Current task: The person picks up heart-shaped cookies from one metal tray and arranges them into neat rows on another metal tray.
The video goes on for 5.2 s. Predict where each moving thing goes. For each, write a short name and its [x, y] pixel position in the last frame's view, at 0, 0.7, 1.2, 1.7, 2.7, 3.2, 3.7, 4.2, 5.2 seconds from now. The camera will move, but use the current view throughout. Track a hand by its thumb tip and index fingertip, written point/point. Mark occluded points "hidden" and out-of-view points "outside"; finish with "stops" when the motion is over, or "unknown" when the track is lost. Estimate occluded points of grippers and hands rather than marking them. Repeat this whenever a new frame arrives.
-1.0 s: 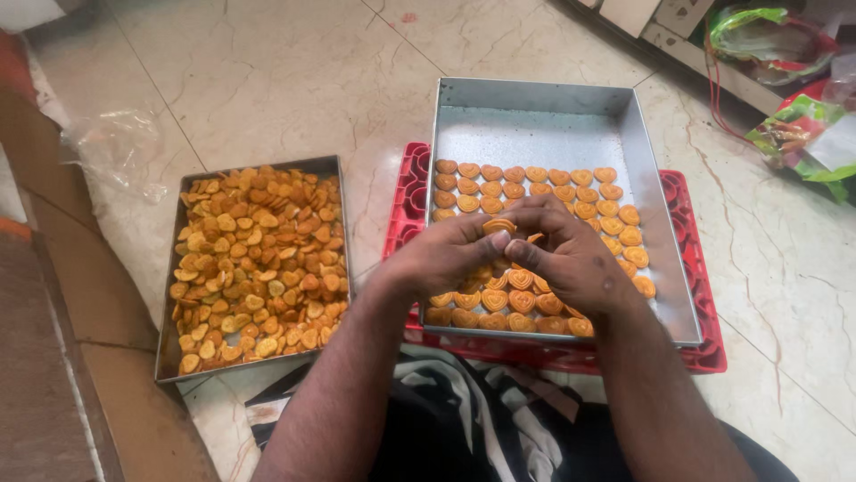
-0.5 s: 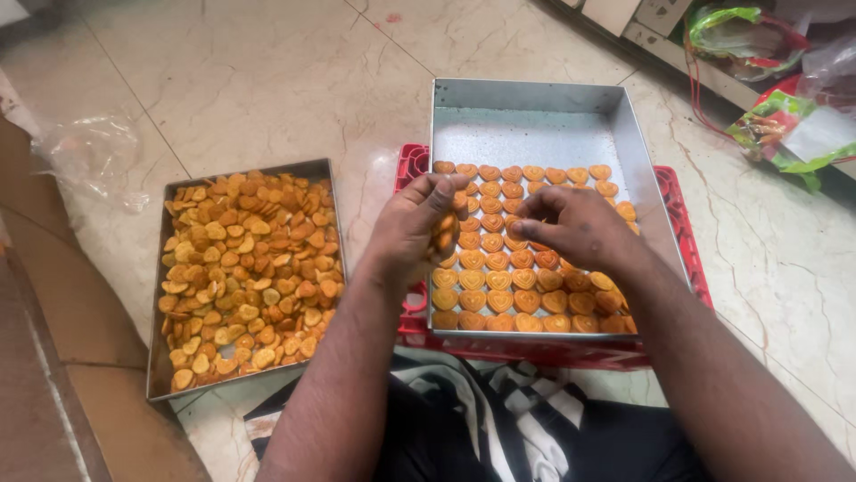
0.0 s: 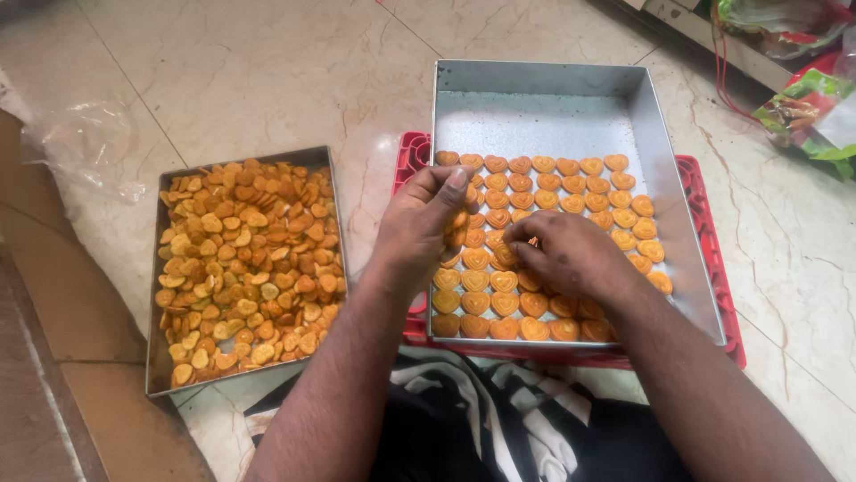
handful of heart-shaped cookies: [456, 230] [459, 231] [490, 203] [488, 219] [485, 251] [481, 237] hidden hidden hidden
heart-shaped cookie: hidden hidden hidden hidden hidden hidden hidden [578, 226] [557, 250]
left hand: [459, 173]/[468, 178] [471, 188]/[475, 173] [498, 208]/[492, 184] [513, 216]/[508, 220] [500, 202]/[496, 212] [482, 190]/[484, 207] [519, 221]/[504, 225] [517, 210]/[498, 221] [519, 212]/[504, 224]
right hand: [514, 247]/[512, 238] [511, 259]/[506, 245] [511, 241]/[510, 222] [523, 234]/[524, 224] [538, 253]/[538, 243] [526, 245]/[527, 232] [499, 251]/[507, 240] [588, 222]/[571, 210] [564, 252]/[564, 244]

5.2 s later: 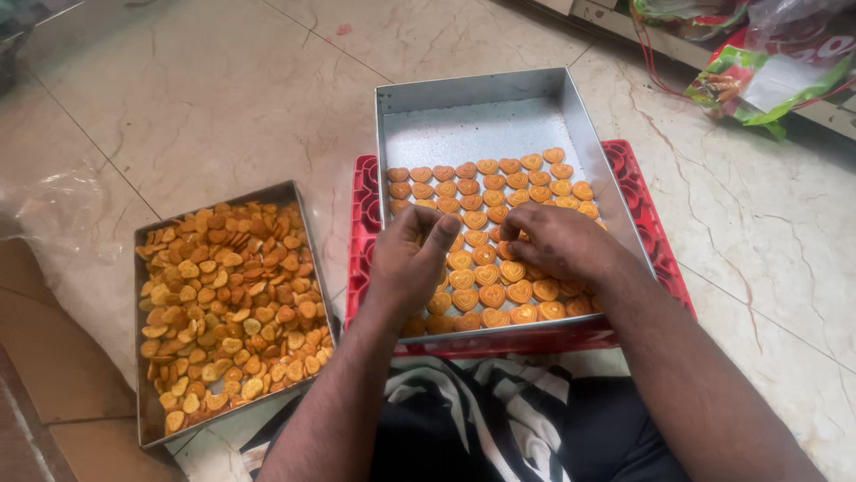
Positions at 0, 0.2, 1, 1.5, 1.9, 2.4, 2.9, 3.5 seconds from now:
heart-shaped cookie: hidden hidden [463, 235] [543, 237] [535, 245] [537, 246] hidden hidden
left hand: [454, 218]/[447, 231] [449, 214]/[447, 230] [430, 207]/[435, 219] [440, 213]/[441, 226] [439, 213]/[440, 229] [465, 207]/[461, 214] [508, 207]/[498, 227] [512, 221]/[498, 242]
right hand: [511, 250]/[512, 242] [507, 250]/[507, 236] [478, 244]/[474, 232] [550, 234]/[536, 225] [541, 242]/[529, 234] [538, 244]/[531, 231] [509, 257]/[509, 244] [522, 246]/[520, 230]

